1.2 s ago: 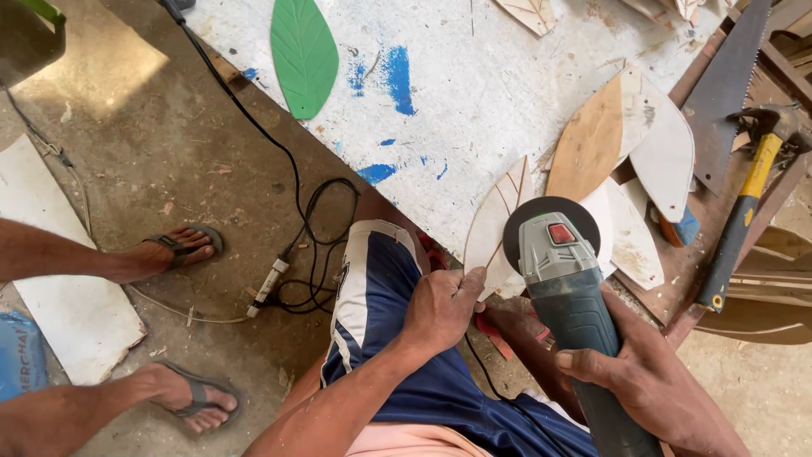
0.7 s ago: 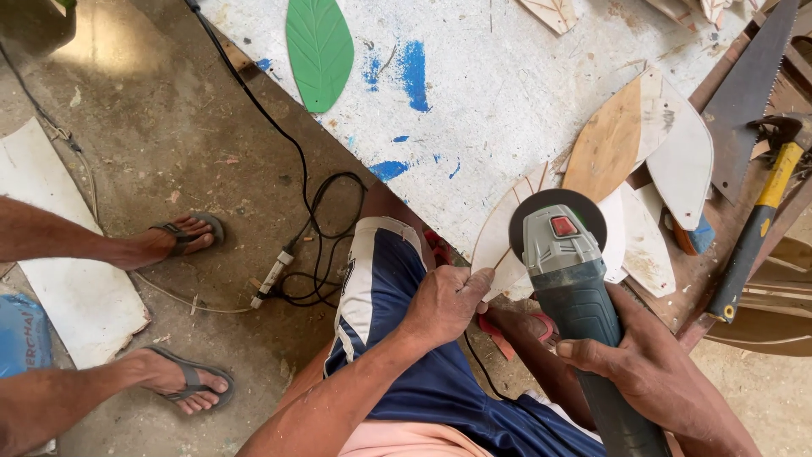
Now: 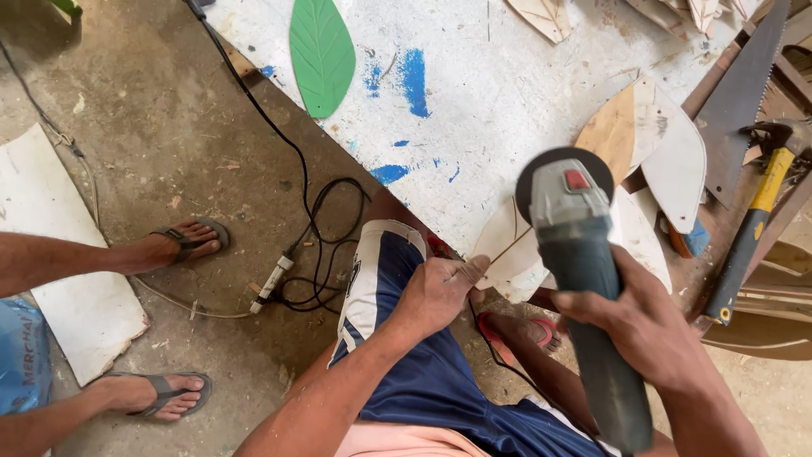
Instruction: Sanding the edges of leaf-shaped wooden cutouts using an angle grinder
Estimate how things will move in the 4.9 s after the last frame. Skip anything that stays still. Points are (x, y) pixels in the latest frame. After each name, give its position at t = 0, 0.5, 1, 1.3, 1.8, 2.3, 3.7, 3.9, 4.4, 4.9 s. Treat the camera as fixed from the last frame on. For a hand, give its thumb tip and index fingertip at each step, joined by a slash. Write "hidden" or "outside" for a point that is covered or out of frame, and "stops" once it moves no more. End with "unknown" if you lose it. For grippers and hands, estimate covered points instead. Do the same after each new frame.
gray and teal angle grinder: (585, 269) (564, 326) (564, 319) (563, 294) (653, 272) (648, 330) (583, 252) (576, 255) (559, 247) (578, 265)
pale wooden leaf cutout with carved veins: (506, 242) (500, 228) (499, 227) (497, 247) (513, 220) (505, 233) stops
left hand: (486, 259)/(467, 309) (485, 267)/(483, 308) (484, 270)/(479, 306) (480, 274)/(476, 305) (518, 302)/(527, 343) (525, 318)/(528, 344) (525, 300)/(514, 277) stops
right hand: (561, 302)/(566, 276) (548, 368)/(541, 317) (549, 357)/(546, 319) (542, 333)/(552, 310) (617, 311)/(619, 267) (624, 368)/(617, 324) (568, 290)/(562, 260) (562, 287)/(554, 253) (536, 270)/(540, 256) (559, 292)/(557, 265)

